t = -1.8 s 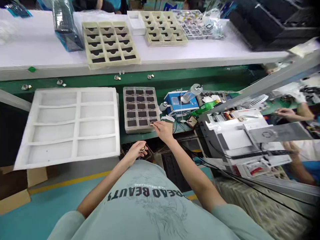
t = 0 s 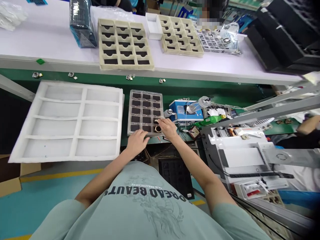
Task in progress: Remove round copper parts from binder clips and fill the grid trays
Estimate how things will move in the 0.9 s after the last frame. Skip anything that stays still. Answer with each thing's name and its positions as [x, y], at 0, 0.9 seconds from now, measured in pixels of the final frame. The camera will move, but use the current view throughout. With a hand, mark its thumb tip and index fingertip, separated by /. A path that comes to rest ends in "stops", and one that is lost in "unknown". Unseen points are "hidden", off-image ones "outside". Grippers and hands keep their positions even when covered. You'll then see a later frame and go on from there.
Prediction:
left hand: [148, 138]/[149, 135] [35, 134]/[34, 134]
right hand: [159, 123]/[156, 122] [116, 146]/[116, 144]

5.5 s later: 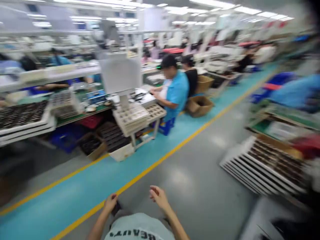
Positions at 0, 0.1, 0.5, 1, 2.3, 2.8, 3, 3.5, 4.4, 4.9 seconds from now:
bunch of black binder clips: hidden hidden hidden hidden [46, 111] [53, 108] [53, 108] [54, 112] [54, 117] [54, 118]
round copper part: hidden hidden hidden hidden hidden hidden [51, 103] [51, 106] [52, 114] [53, 116]
left hand: [105, 202]/[106, 204] [79, 217]/[79, 220] [56, 194]/[59, 195] [33, 135]/[36, 134] [43, 107]/[46, 110] [54, 106]/[55, 108] [53, 106]/[55, 108] [54, 110]/[55, 113] [56, 119]/[57, 118] [56, 120]/[60, 118]
right hand: [151, 189]/[152, 190] [126, 183]/[128, 183] unknown

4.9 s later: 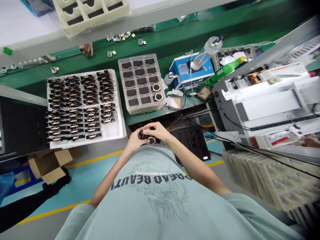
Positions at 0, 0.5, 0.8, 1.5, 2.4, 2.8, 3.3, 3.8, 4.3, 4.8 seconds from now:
round copper part: [151, 140] [142, 143] [141, 135] [193, 112] [164, 86] [150, 80] [150, 81] [152, 78] stops
round copper part: hidden [132, 139] [132, 135] [170, 116] [158, 127] [140, 132] [134, 127] [142, 106] [145, 87] [149, 75]
left hand: [149, 141]/[147, 128] [140, 143]/[138, 133] [140, 136]/[136, 130] [177, 115]/[173, 113] [163, 123]/[161, 123] [141, 128]/[142, 127] [134, 121]/[136, 120] [133, 102]/[144, 103] [119, 117]/[119, 114] [108, 124]/[111, 123]
right hand: [144, 132]/[143, 129] [143, 126]/[143, 127] [146, 132]/[148, 119] [200, 111]/[196, 108] [168, 87]/[166, 85] [153, 78]/[150, 81] [152, 83]/[148, 81] [141, 109]/[139, 103] [146, 83]/[144, 83] [150, 73]/[147, 74]

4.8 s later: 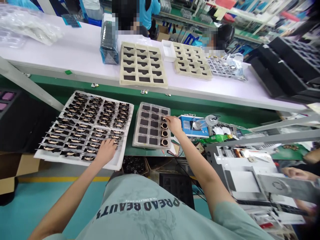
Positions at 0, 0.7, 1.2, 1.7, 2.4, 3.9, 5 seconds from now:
bunch of black binder clips: [111, 143] [131, 149] [154, 157] [157, 158] [155, 165] hidden hidden
round copper part: hidden hidden hidden [160, 160] [157, 171] [172, 168] [186, 148]
round copper part: hidden hidden hidden hidden hidden [166, 161] [156, 165]
left hand: [114, 149]/[117, 148] [129, 147]/[129, 148] [159, 159]/[152, 151] [160, 160]/[155, 156] [157, 173]/[153, 159] [175, 166]/[171, 160] [164, 162]/[159, 161]
right hand: [167, 119]/[164, 119] [149, 147]/[145, 145] [154, 167]/[155, 167] [147, 173]/[150, 179] [162, 163]/[157, 160] [169, 170]/[169, 160] [187, 145]/[183, 143]

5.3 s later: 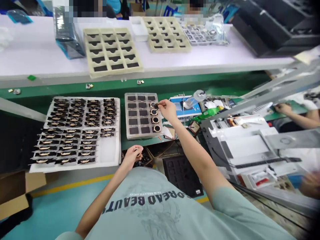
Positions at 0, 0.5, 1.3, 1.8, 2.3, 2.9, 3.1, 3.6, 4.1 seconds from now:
round copper part: [157, 105] [152, 101] [153, 97] stops
round copper part: [138, 153] [130, 154] [135, 132] [147, 133] [146, 130] [146, 131] [146, 128] stops
bunch of black binder clips: [107, 133] [107, 133] [107, 133] [107, 133] [107, 133] [107, 133] [107, 134] [115, 140] [136, 148]
left hand: [144, 148]/[142, 150] [133, 147]/[132, 149] [133, 128]/[134, 128] [143, 138]/[140, 135] [120, 151]/[118, 148] [105, 147]/[105, 141] [109, 140]/[111, 136] [115, 144]/[116, 145] [139, 152]/[134, 145]
right hand: [159, 105]/[159, 105] [153, 103]/[151, 102] [140, 126]/[139, 122] [147, 131]/[148, 133] [148, 129]/[147, 130] [147, 132]/[148, 130] [145, 137]/[146, 135] [130, 151]/[127, 149] [139, 156]/[141, 154]

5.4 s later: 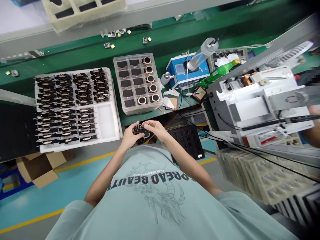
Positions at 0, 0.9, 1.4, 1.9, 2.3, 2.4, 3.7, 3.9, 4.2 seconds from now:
bunch of black binder clips: [139, 129] [153, 128] hidden hidden hidden hidden hidden hidden hidden
round copper part: [147, 134] [145, 141] [165, 126] [195, 117] [192, 117] [184, 114] [135, 92] stops
round copper part: hidden [137, 138] [157, 123] [170, 114] [165, 117] [160, 120] [123, 117] [127, 119] [127, 118]
left hand: [144, 135]/[140, 124] [144, 140]/[140, 129] [164, 126]/[160, 121] [175, 116]/[173, 112] [172, 117]/[169, 114] [167, 120]/[164, 118] [120, 112]/[125, 112] [123, 114]/[128, 112] [124, 115]/[127, 112]
right hand: [145, 126]/[142, 126] [151, 128]/[151, 127] [162, 130]/[160, 121] [200, 115]/[194, 112] [193, 113]/[187, 113] [185, 111]/[179, 112] [134, 94]/[134, 90] [136, 92]/[133, 91] [134, 106]/[131, 99]

